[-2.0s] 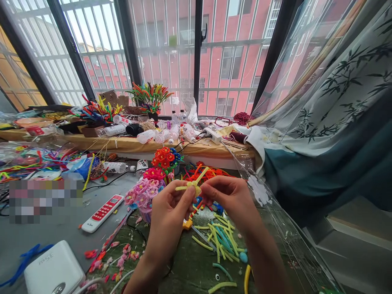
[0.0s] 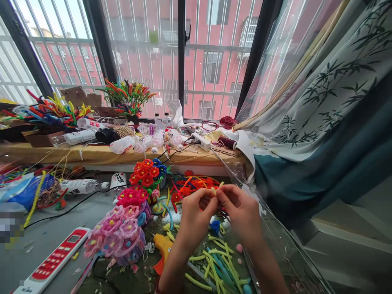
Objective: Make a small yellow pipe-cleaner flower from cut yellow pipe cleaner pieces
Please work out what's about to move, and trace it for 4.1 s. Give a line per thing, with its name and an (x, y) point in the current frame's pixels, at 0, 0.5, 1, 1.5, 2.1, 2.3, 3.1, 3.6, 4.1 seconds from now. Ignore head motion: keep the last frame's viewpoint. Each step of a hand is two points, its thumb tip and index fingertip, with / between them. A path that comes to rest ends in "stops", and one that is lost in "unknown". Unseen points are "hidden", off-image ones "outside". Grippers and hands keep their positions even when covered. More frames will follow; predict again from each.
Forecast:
small yellow pipe-cleaner flower: (215, 191) (217, 194) (217, 196) (220, 208) (217, 201) (216, 200) (218, 201) (221, 204) (223, 203)
left hand: (223, 199)/(222, 205) (223, 200)/(220, 206) (219, 197)/(213, 199) (225, 211)/(221, 212) (220, 206)/(215, 213) (220, 204)/(214, 210) (219, 208)/(214, 209) (221, 210)/(216, 212) (225, 208)/(221, 209)
right hand: (217, 191)/(216, 196) (218, 196)/(219, 193) (216, 202)/(214, 195) (219, 204)/(216, 202) (220, 204)/(218, 194) (218, 204)/(217, 194) (217, 208)/(219, 190) (219, 209)/(220, 184) (221, 208)/(226, 175)

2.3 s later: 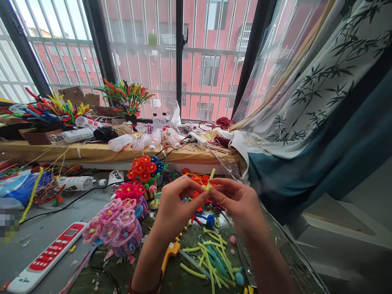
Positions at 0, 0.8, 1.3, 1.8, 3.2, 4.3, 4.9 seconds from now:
small yellow pipe-cleaner flower: (208, 189) (209, 189) (211, 192) (213, 191) (218, 190) (222, 192) (226, 192)
left hand: (211, 192)/(205, 198) (210, 195)/(206, 197) (211, 197)/(208, 200) (214, 194)/(211, 196) (213, 196)/(217, 200) (223, 193)/(216, 203) (220, 197)/(221, 206)
right hand: (209, 191)/(209, 183) (207, 195)/(211, 180) (210, 196)/(211, 174) (211, 194)/(217, 166) (214, 196)/(217, 168) (221, 198)/(215, 174) (223, 198)/(220, 172)

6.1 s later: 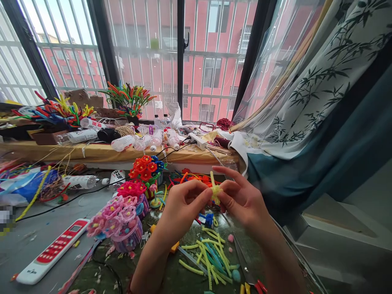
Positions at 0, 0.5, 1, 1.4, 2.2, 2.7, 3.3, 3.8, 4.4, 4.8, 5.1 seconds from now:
small yellow pipe-cleaner flower: (216, 192) (213, 199) (210, 191) (212, 194) (209, 199) (209, 210) (214, 202) (222, 201) (211, 181) stops
left hand: (216, 192)/(212, 201) (205, 197)/(216, 195) (206, 192)/(211, 200) (211, 196)/(211, 207) (218, 202)/(209, 211) (218, 208)/(204, 220) (213, 196)/(210, 208) (217, 203)/(220, 204) (208, 191)/(213, 191) (206, 192)/(214, 189) (205, 193)/(213, 189)
right hand: (217, 192)/(215, 169) (216, 195)/(216, 164) (214, 195)/(211, 188) (211, 203)/(204, 192) (207, 208)/(209, 200) (208, 213)/(203, 208) (212, 201)/(215, 199) (220, 201)/(218, 182) (211, 191)/(207, 188) (211, 189)/(208, 190) (213, 188)/(207, 190)

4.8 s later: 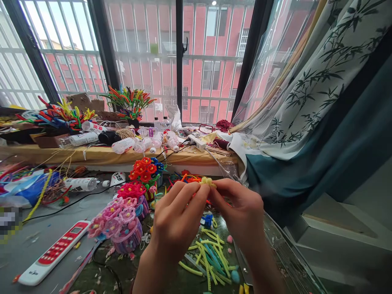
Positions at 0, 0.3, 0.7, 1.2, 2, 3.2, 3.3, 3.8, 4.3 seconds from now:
small yellow pipe-cleaner flower: (207, 182) (205, 181) (205, 181) (206, 181) (205, 182) (203, 177) (204, 179) (206, 184) (199, 182)
left hand: (202, 192)/(210, 189) (201, 193)/(209, 189) (201, 194)/(206, 190) (200, 194)/(208, 190) (200, 195)/(210, 193) (203, 186)/(210, 185) (203, 187)/(211, 187) (198, 192)/(200, 184) (193, 188)/(196, 189)
right hand: (208, 189)/(205, 190) (209, 189)/(204, 190) (211, 188)/(206, 189) (213, 189)/(206, 189) (213, 190)/(204, 190) (200, 187)/(199, 181) (200, 187)/(200, 181) (205, 186)/(201, 186) (203, 188)/(198, 187)

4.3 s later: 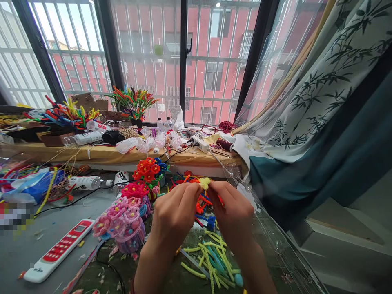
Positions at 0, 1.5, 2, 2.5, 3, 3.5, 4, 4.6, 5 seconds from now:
small yellow pipe-cleaner flower: (205, 183) (214, 187) (214, 188) (214, 188) (211, 188) (209, 192) (209, 193) (213, 191) (215, 192)
left hand: (199, 189)/(202, 191) (207, 192)/(208, 195) (208, 192)/(212, 196) (207, 193)/(211, 196) (206, 194)/(208, 199) (207, 197)/(207, 204) (202, 196)/(203, 208) (209, 199)/(206, 201) (205, 198)/(210, 199)
right hand: (209, 190)/(203, 188) (215, 194)/(212, 202) (214, 195)/(212, 204) (213, 196)/(213, 207) (211, 195)/(210, 203) (207, 198)/(210, 206) (208, 201)/(210, 206) (211, 196)/(214, 206) (214, 196)/(211, 202)

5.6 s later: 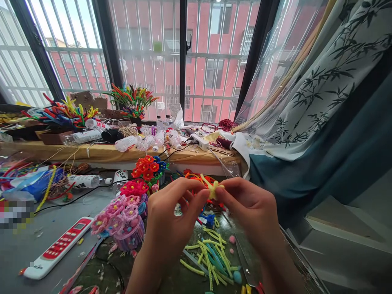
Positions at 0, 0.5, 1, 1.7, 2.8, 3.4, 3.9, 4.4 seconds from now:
left hand: (207, 191)/(207, 194) (207, 189)/(207, 191) (205, 193)/(207, 199) (205, 194)/(208, 197) (208, 191)/(209, 200) (215, 193)/(210, 203) (209, 194)/(212, 204) (210, 197)/(214, 208)
right hand: (214, 190)/(215, 194) (212, 187)/(212, 195) (211, 189)/(213, 191) (208, 195)/(209, 184) (216, 194)/(220, 161) (214, 199)/(212, 170) (214, 199)/(215, 167) (214, 199)/(212, 171)

